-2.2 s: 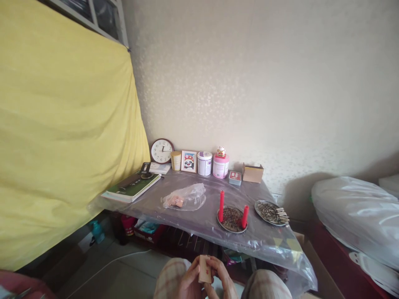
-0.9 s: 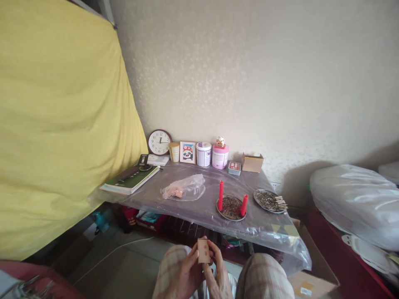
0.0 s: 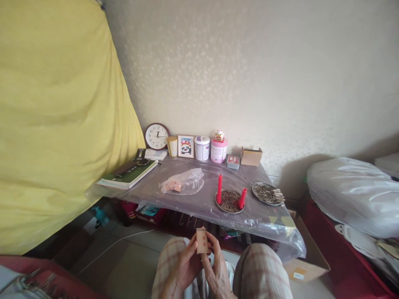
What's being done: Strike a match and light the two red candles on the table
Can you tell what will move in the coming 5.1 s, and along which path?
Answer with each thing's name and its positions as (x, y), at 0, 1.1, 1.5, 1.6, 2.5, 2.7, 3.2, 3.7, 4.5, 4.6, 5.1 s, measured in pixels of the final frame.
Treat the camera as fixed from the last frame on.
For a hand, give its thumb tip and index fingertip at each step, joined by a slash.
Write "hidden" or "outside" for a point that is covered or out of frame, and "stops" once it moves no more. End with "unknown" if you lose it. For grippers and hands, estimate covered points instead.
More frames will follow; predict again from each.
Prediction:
small tan matchbox: (202, 242) (205, 251) (203, 249) (201, 248) (204, 252) (204, 252) (205, 255) (206, 256) (203, 250) stops
wooden matchstick: hidden hidden hidden hidden hidden hidden hidden hidden (216, 229) (215, 229) (214, 237)
left hand: (198, 241)/(203, 233) (201, 247)/(209, 242) (200, 245)/(207, 243) (199, 244)/(206, 244) (201, 246)/(208, 247) (202, 247)/(208, 247) (202, 248)/(209, 247) (202, 249)/(208, 242) (199, 245)/(207, 234) (199, 245)/(206, 233) (198, 244)/(203, 231)
right hand: (204, 250)/(204, 234) (211, 237)/(212, 243) (211, 234)/(210, 237) (210, 233)/(209, 238) (213, 240)/(208, 244) (213, 239)/(208, 244) (210, 240)/(209, 248) (213, 241)/(212, 250) (217, 238)/(214, 237) (215, 241)/(213, 238) (215, 244)/(214, 237)

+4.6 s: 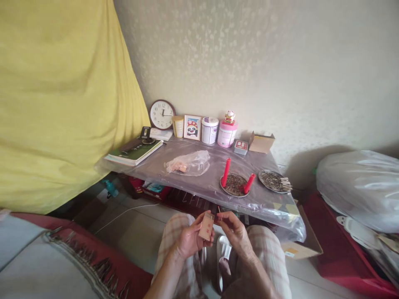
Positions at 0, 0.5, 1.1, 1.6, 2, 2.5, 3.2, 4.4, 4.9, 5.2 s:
left hand: (203, 223)/(210, 213) (203, 222)/(208, 211) (200, 222)/(206, 212) (202, 221)/(206, 212) (203, 222)/(207, 212) (205, 223)/(210, 213) (203, 222)/(207, 214) (211, 231)/(212, 214) (211, 236)/(211, 217) (209, 229)/(210, 217)
right hand: (219, 221)/(217, 218) (219, 223)/(218, 218) (208, 238)/(209, 216) (208, 237)/(210, 216) (209, 236)/(214, 213) (213, 239)/(219, 214) (211, 238)/(215, 215) (217, 234)/(219, 214) (216, 235)/(218, 215) (224, 229)/(223, 214)

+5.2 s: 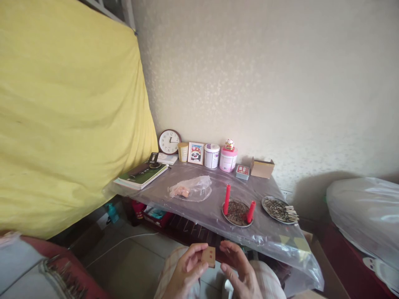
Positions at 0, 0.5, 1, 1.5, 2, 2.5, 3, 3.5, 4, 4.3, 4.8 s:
small tan matchbox: (209, 257) (207, 252) (208, 251) (209, 251) (210, 251) (209, 250) (209, 250) (208, 249) (208, 248) (208, 248) (209, 241)
wooden matchstick: hidden (233, 244) (226, 247) (218, 248) (218, 248) (218, 248) (218, 247) (217, 247) (217, 247) (216, 246) (218, 240)
left hand: (207, 261)/(208, 247) (206, 253)/(207, 245) (206, 253)/(209, 244) (208, 254)/(211, 246) (207, 254)/(211, 246) (208, 253)/(211, 247) (208, 256)/(210, 246) (207, 253)/(210, 246) (207, 251)/(209, 247) (208, 250)/(209, 247) (205, 241)/(208, 239)
right hand: (223, 263)/(223, 245) (239, 249)/(235, 245) (235, 253)/(230, 248) (225, 258)/(220, 251) (225, 260)/(220, 250) (224, 260)/(219, 250) (224, 261)/(220, 249) (224, 260)/(218, 250) (225, 260)/(220, 251) (225, 259)/(221, 252) (228, 249)/(222, 248)

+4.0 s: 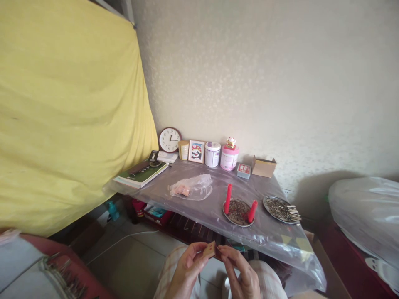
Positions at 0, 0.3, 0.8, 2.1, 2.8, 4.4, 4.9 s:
small tan matchbox: (209, 249) (209, 249) (211, 242) (210, 241) (210, 239) (203, 248) (206, 252)
wooden matchstick: (218, 248) (218, 246) (220, 241) (225, 235) (218, 236) hidden (239, 215)
left hand: (208, 252)/(210, 247) (209, 251)/(210, 248) (206, 242)/(209, 239) (208, 240)/(209, 237) (207, 241)/(208, 238) (198, 247)/(200, 246) (199, 253)/(202, 250)
right hand: (226, 261)/(222, 252) (226, 260)/(222, 252) (229, 250)/(224, 249) (232, 235)/(226, 234) (226, 245)/(219, 243) unknown

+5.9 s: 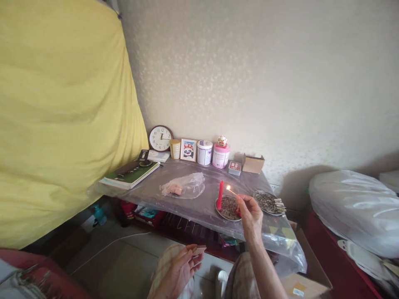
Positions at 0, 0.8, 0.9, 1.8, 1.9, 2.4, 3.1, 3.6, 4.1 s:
wooden matchstick: (233, 192) (229, 182) (229, 182) (227, 183) (227, 183) (228, 182) (251, 191) (254, 200) (251, 199)
right hand: (238, 196)/(237, 199) (233, 185)/(232, 188) (232, 185)/(231, 188) (231, 186)/(230, 188) (231, 186)/(230, 188) (233, 186)/(231, 188) (258, 195)/(256, 198) (260, 204)/(258, 205) (257, 203)/(254, 204)

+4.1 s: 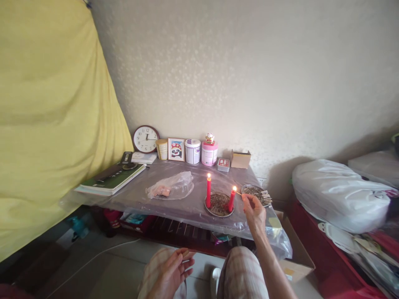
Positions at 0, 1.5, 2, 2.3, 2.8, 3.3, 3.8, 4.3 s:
wooden matchstick: (238, 193) (242, 192) (288, 184) (319, 190) (284, 199) (299, 202) (281, 199) (289, 200)
right hand: (243, 196)/(242, 197) (247, 194)/(246, 197) (292, 187)/(291, 193) (307, 192)/(302, 199) (292, 200)/(292, 205) (299, 204)/(296, 209) (289, 202)/(289, 207) (302, 202)/(303, 207)

